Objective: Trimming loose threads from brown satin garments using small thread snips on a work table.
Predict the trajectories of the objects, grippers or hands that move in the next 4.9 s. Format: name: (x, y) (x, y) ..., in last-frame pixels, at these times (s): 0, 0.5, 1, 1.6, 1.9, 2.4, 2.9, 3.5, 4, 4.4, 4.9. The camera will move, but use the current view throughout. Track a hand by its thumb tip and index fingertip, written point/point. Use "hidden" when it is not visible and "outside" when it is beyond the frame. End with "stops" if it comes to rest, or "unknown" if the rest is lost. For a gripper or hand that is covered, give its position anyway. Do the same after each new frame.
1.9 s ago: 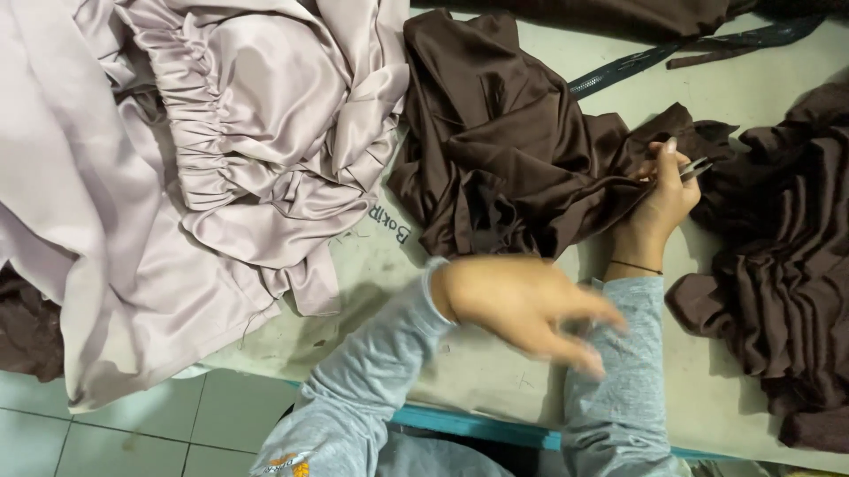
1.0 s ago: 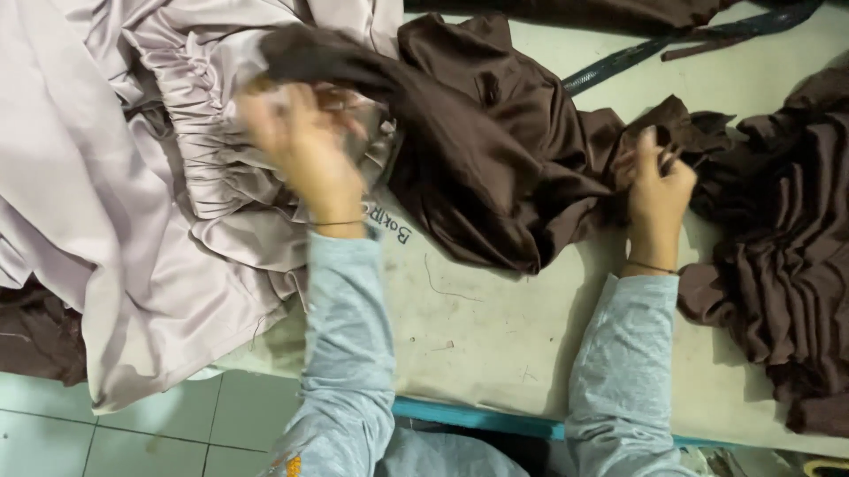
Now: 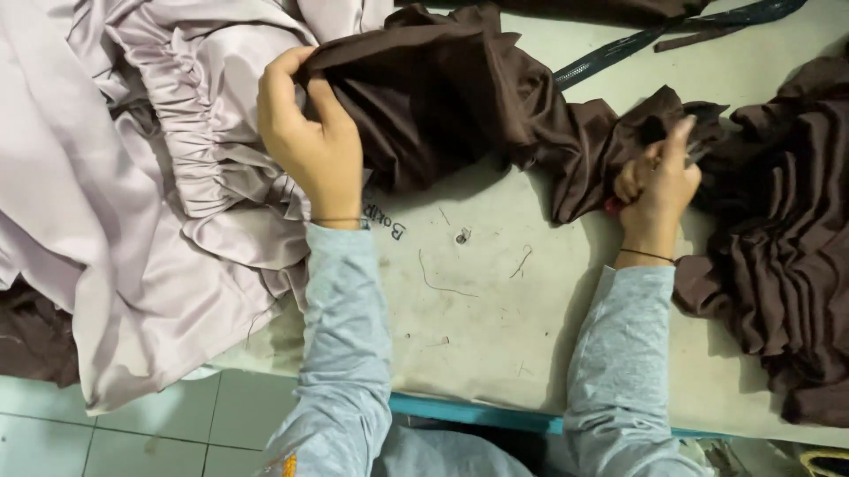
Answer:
brown satin garment: (484, 106) (498, 116) (496, 114) (444, 126) (451, 127) (569, 138) (568, 134) stops
small thread snips: (687, 159) hidden hidden hidden hidden hidden hidden hidden (598, 167) (609, 164) (638, 166)
left hand: (311, 87)/(314, 60) (451, 152)/(442, 141) (499, 154)/(500, 151) (211, 103)/(209, 81) (232, 138)/(225, 108) (358, 119)/(384, 105) (388, 139)/(384, 94) (443, 151)/(441, 84) (439, 160)/(438, 104) (474, 155)/(464, 121) (498, 155)/(479, 146)
right hand: (690, 118)/(656, 167) (499, 214)/(497, 170) (511, 195)/(538, 175) (584, 145)/(593, 126) (580, 159)/(561, 138) (760, 168)/(787, 133) (685, 164)/(682, 152) (582, 171)/(597, 141) (577, 167)/(584, 166) (595, 148)/(593, 142) (633, 145)/(626, 140)

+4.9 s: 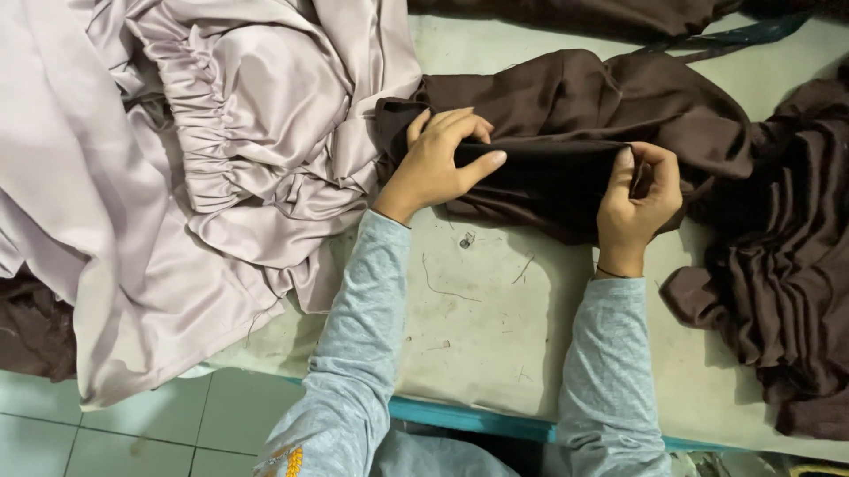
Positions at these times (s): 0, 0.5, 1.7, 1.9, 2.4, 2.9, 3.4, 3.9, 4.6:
small thread snips: (638, 175) (632, 169) (625, 178) (572, 170) (556, 171) (564, 171) (556, 169) (550, 170) (547, 170)
left hand: (503, 160)/(484, 150) (491, 171)/(490, 142) (492, 132)/(488, 129) (495, 132)/(492, 131) (504, 140)/(508, 130) (491, 131)/(492, 123) (497, 136)/(501, 127) (504, 142)/(506, 133) (507, 143)/(511, 134)
right hand: (634, 154)/(628, 149) (625, 148)/(622, 144) (640, 169)/(655, 114) (566, 159)/(596, 123) (545, 166)/(560, 138) (555, 164)/(570, 146) (546, 165)/(554, 151) (542, 166)/(548, 151) (544, 167)/(547, 153)

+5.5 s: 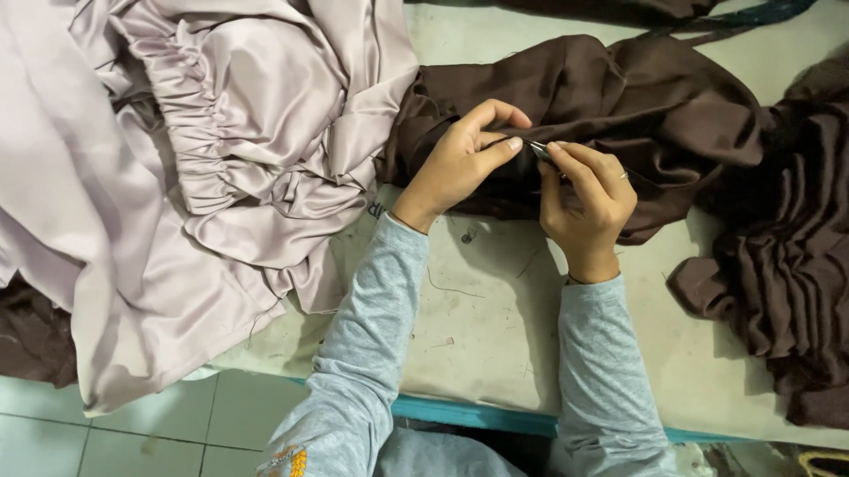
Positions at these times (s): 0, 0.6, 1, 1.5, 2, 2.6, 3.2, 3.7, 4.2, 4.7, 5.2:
small thread snips: (548, 156) (548, 159) (543, 160) (541, 162) (543, 162) (543, 165) (541, 158) (540, 160) (590, 170) (602, 158) (595, 158)
left hand: (517, 143)/(527, 122) (510, 140)/(526, 118) (498, 138)/(530, 120) (504, 140)/(535, 119) (502, 143)/(537, 122) (501, 144)/(537, 120) (504, 145)/(539, 120) (504, 144)/(540, 120) (486, 163)/(504, 130) (484, 143)/(492, 129) (495, 133)/(497, 123)
right hand: (548, 153)/(550, 142) (546, 154)/(552, 140) (542, 159)/(546, 146) (541, 160)/(544, 143) (544, 159)/(548, 144) (540, 160)/(548, 142) (543, 157)/(545, 148) (541, 160)/(542, 148) (553, 158)/(558, 147) (566, 146)/(569, 137) (609, 153)/(631, 103)

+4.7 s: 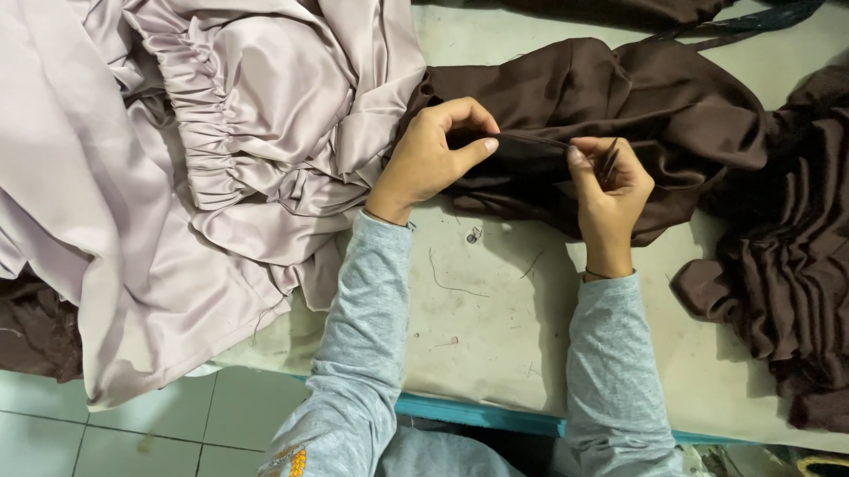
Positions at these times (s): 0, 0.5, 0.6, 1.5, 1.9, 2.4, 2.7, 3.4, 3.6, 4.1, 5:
small thread snips: (608, 160) (602, 160) (597, 168) (615, 155) (585, 159) (556, 165) (557, 165) (550, 167) (553, 168) (565, 174) (578, 167)
left hand: (492, 144)/(500, 131) (504, 134)/(505, 124) (503, 134)/(506, 123) (506, 138)/(494, 129) (510, 132)/(509, 114) (521, 148)/(533, 114) (515, 152)/(530, 119) (519, 157)/(544, 128) (513, 160)/(540, 131) (510, 137)/(537, 114) (508, 141)/(539, 119)
right hand: (572, 149)/(575, 140) (616, 156)/(638, 106) (580, 157)/(615, 109) (585, 149)/(582, 158) (579, 157)/(605, 115) (539, 164)/(558, 141) (545, 161)/(553, 146) (540, 164)/(546, 148) (545, 162)/(546, 148) (549, 165)/(564, 143) (559, 159)/(578, 135)

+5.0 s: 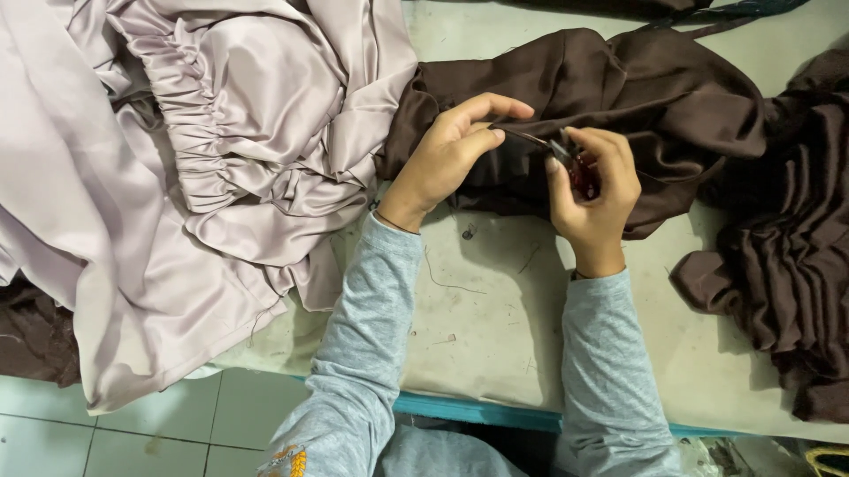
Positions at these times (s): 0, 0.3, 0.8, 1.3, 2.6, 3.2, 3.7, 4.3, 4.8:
small thread snips: (572, 159) (567, 164) (629, 147) (598, 154) (562, 166) (565, 166) (550, 165) (551, 162) (541, 159)
left hand: (499, 134)/(530, 111) (504, 143)/(534, 113) (466, 137)/(454, 129) (480, 103)/(456, 121) (481, 110)/(464, 128) (489, 99)/(474, 122) (496, 104)/(477, 128) stops
right hand: (552, 152)/(571, 127) (539, 158)/(547, 141) (600, 138)/(605, 146) (585, 146)/(605, 110) (553, 158)/(569, 140) (556, 162)/(577, 142) (540, 162)/(556, 142) (542, 161)/(557, 140) (542, 155)/(545, 148)

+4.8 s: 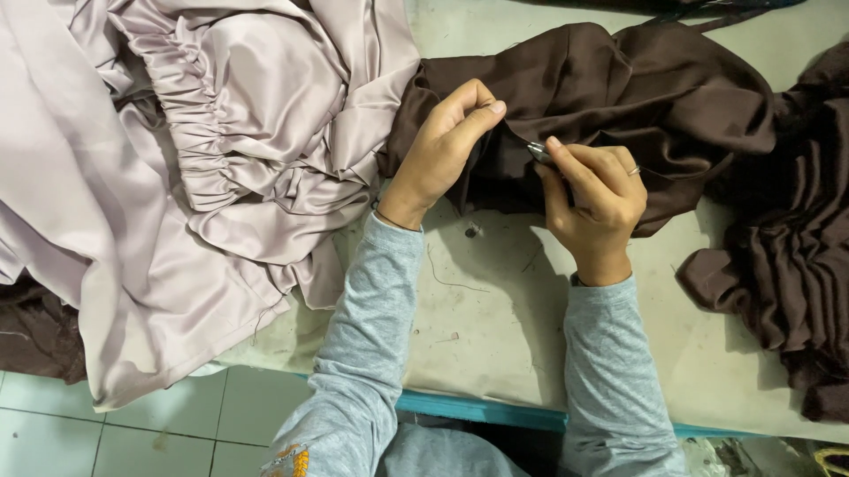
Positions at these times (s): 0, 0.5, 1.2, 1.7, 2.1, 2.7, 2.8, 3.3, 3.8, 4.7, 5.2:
small thread snips: (545, 156) (545, 157) (553, 163) (563, 156) (559, 150) (557, 151) (558, 150) (550, 157) stops
left hand: (500, 103)/(481, 126) (502, 104)/(481, 127) (486, 94)/(466, 120) (480, 91)/(460, 117) (486, 93)/(468, 118) (508, 99)/(527, 118) (526, 110)/(537, 120) (520, 115)/(531, 133) (518, 114)/(529, 131) (522, 119)/(534, 140) (519, 124)/(530, 147)
right hand: (546, 152)/(549, 145) (547, 153)/(548, 145) (544, 163)/(559, 140) (557, 152)/(572, 135) (559, 147)/(566, 140) (550, 151)/(567, 127) (552, 150)/(570, 126) (542, 156)/(559, 132) stops

